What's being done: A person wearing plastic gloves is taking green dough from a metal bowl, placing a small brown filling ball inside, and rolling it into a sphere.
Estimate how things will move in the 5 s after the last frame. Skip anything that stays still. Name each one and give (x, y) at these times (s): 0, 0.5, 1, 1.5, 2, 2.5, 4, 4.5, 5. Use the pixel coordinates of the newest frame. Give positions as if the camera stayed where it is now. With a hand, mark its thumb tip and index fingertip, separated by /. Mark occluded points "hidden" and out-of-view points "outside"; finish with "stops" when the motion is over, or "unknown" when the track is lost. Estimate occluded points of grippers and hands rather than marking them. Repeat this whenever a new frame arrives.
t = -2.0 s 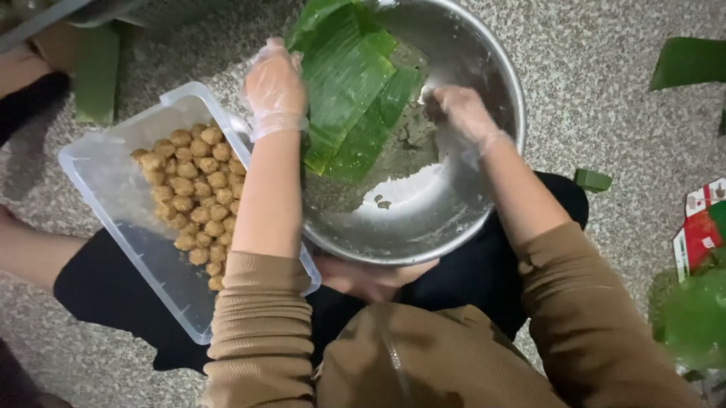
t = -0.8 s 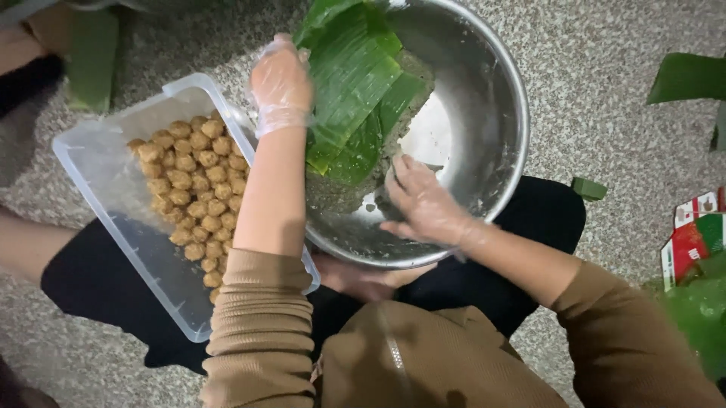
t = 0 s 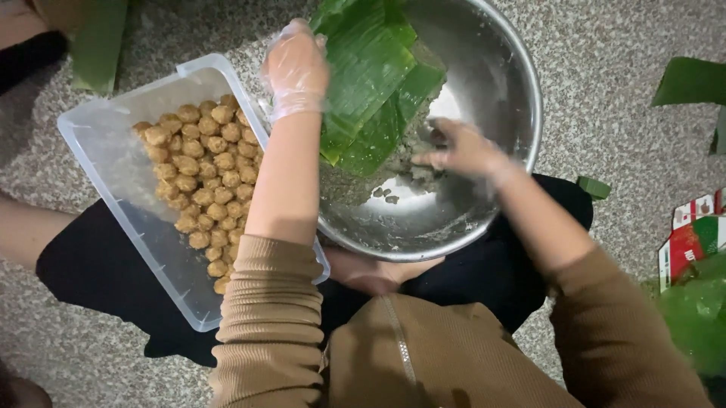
large metal bowl: (411, 122) (411, 125) (410, 123) (410, 122) (408, 121) (409, 121) (422, 114) (424, 125) (427, 115)
lump of green dough: (427, 162) (404, 183) (405, 202) (412, 205) (401, 207) (398, 204) (433, 202) (445, 191) (445, 191)
left hand: (319, 43)/(300, 44) (308, 47)/(299, 47) (312, 50)/(302, 42) (314, 41)/(304, 41) (318, 38)/(298, 47) (319, 35)/(297, 41) (307, 46)/(291, 50) (320, 56)/(303, 57) (305, 62)/(297, 48)
right hand: (413, 164)/(431, 119) (402, 182)/(408, 172) (386, 190)/(401, 155) (382, 209)/(377, 188) (399, 139)/(401, 150) (381, 191)/(379, 158) (370, 210)/(393, 177) (352, 193)/(337, 174) (381, 203)/(375, 198)

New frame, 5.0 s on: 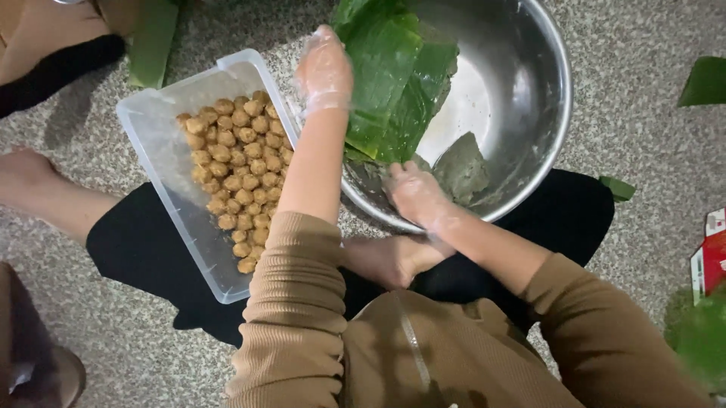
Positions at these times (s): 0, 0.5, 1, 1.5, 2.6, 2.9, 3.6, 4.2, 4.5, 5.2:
lump of green dough: (461, 170) (461, 170) (466, 153) (469, 158) (464, 167) (466, 161) (471, 163) stops
banana leaf piece: (378, 82) (378, 82) (378, 82) (378, 82) (378, 82) (378, 82) (378, 82) (378, 82) (385, 77) (462, 72)
left hand: (329, 56)/(322, 43) (327, 53)/(322, 43) (334, 55)/(325, 36) (334, 47)/(328, 43) (329, 27)/(341, 57) (322, 32)/(343, 63) (325, 31)/(315, 49) (330, 45)/(323, 27) (344, 53)/(338, 33) (421, 41)/(423, 30)
right hand: (397, 192)/(391, 187) (369, 167)/(392, 194) (409, 183)/(402, 157) (387, 164)/(414, 148) (413, 181)/(441, 188) (440, 186)/(477, 187) (430, 182)/(454, 192) (433, 182)/(453, 187) (433, 182)/(456, 191) (435, 185)/(460, 194)

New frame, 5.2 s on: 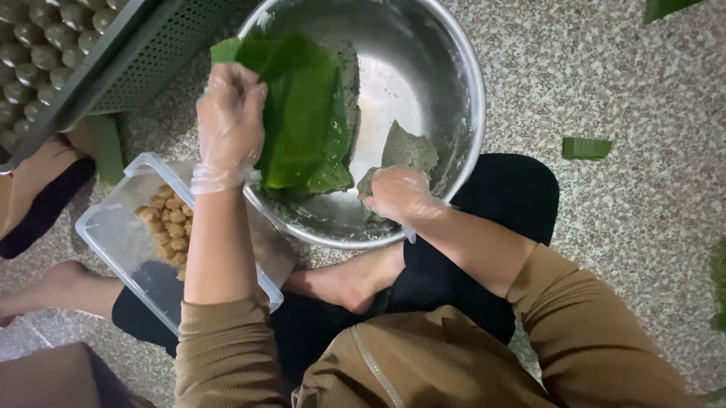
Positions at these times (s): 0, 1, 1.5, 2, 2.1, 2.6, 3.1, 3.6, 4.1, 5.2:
large metal bowl: (357, 119) (357, 119) (357, 119) (364, 102) (370, 104) (370, 115) (373, 100) (360, 104) (371, 101) (369, 93)
lump of green dough: (405, 159) (408, 156) (392, 183) (385, 191) (374, 201) (372, 201) (345, 182) (350, 183) (347, 189) (381, 193)
banana leaf piece: (293, 113) (332, 73) (317, 100) stops
left hand: (257, 91)/(249, 85) (339, 87)/(313, 51) (275, 162)/(262, 144) (325, 211)/(283, 212) (319, 213)/(281, 210) (284, 210)/(255, 199) (326, 222)/(321, 222) (289, 213)/(271, 207) (293, 210)/(279, 201) (280, 199)/(270, 193)
right hand: (365, 196)/(396, 196) (368, 195)/(394, 187) (388, 135)/(396, 130) (366, 167)/(382, 149) (353, 202)/(373, 165) (349, 230)/(332, 210) (298, 202)/(312, 191) (314, 222)/(323, 214) (309, 176)/(306, 174) (367, 232)/(345, 195)

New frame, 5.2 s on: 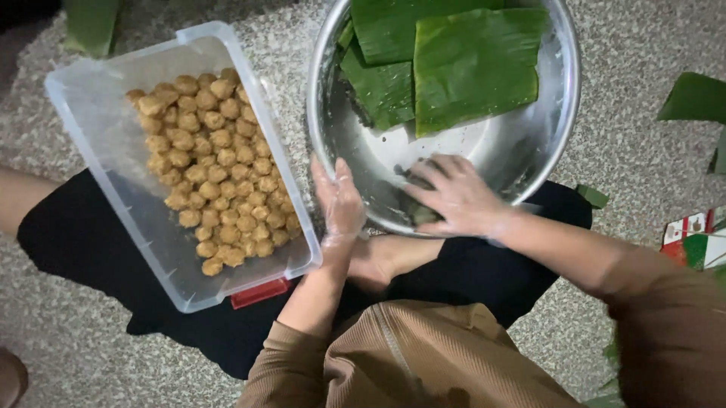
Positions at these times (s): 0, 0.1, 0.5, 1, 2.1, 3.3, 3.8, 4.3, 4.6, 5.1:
large metal bowl: (444, 96) (443, 94) (440, 102) (447, 107) (450, 118) (442, 107) (437, 102) (442, 116) (436, 106) (432, 129)
lump of green dough: (431, 193) (431, 182) (411, 160) (432, 191) (397, 189) (429, 189) (401, 154) (431, 206) (415, 166) (420, 217)
left hand: (343, 160)/(320, 150) (338, 158)/(320, 148) (338, 158)/(315, 150) (339, 174)/(325, 156) (336, 169)/(320, 158) (329, 168)/(319, 155) (328, 163)/(321, 152) (330, 165)/(323, 161) (329, 161)/(321, 154) (359, 203)/(313, 187)
right hand: (415, 226)/(408, 182) (394, 210)/(401, 178) (360, 153)/(378, 152) (382, 218)/(374, 190) (396, 211)/(415, 177) (423, 206)/(427, 179) (346, 161)/(358, 151) (415, 229)/(418, 192) (372, 153)/(388, 154) (432, 210)/(413, 174)

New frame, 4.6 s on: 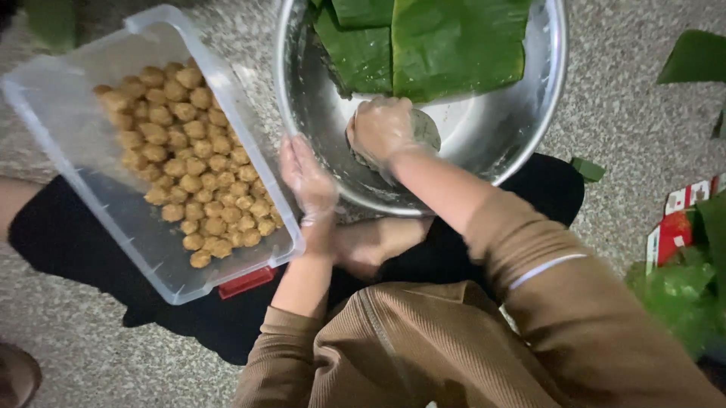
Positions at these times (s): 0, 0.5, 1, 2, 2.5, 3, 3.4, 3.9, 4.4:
large metal bowl: (421, 70) (418, 102) (429, 72) (423, 62) (423, 62) (425, 44) (405, 72) (406, 29) (412, 72)
lump of green dough: (403, 136) (406, 199) (389, 158) (366, 140) (404, 157) (389, 123) (397, 163) (388, 114) (385, 138)
left hand: (305, 138)/(297, 130) (341, 183)/(292, 167) (362, 164)/(343, 150) (296, 176)/(286, 168) (367, 202)/(365, 195) (374, 188)/(362, 151) (358, 189)/(350, 151) (359, 184)/(344, 154) (366, 215)/(309, 181)
right hand: (355, 124)/(373, 123) (419, 191)/(397, 152) (391, 163)/(393, 124) (328, 112)/(345, 113) (373, 150)/(392, 132) (329, 131)/(347, 112) (366, 150)/(382, 144) (331, 125)/(333, 122) (423, 122)/(443, 145)

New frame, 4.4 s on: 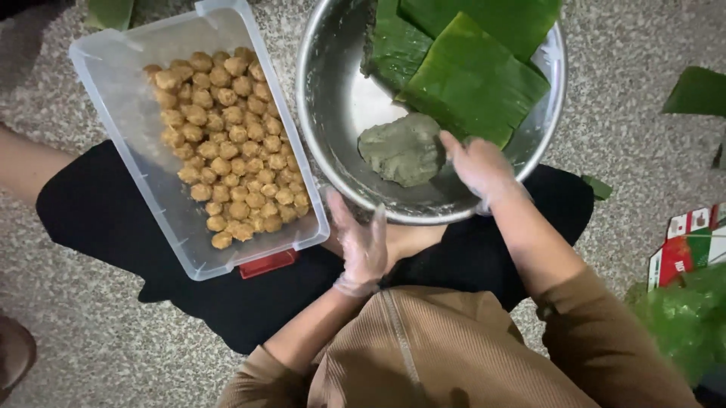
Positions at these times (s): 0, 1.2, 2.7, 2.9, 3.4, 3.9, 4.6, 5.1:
lump of green dough: (403, 150) (397, 163) (450, 163) (429, 160) (431, 139) (436, 149) (412, 155) (412, 153)
left hand: (385, 211)/(337, 178) (354, 175)/(351, 159) (374, 194)/(365, 178) (401, 196)/(396, 184) (342, 183)/(340, 161) (352, 182)/(358, 178) (342, 185)/(344, 168) (343, 185)/(345, 169)
right hand: (438, 135)/(455, 159) (353, 153)/(376, 134) (400, 176)/(411, 181) (399, 163)/(402, 170) (366, 137)/(391, 142) (369, 166)/(384, 158) (432, 158)/(453, 179) (426, 159)/(462, 136)

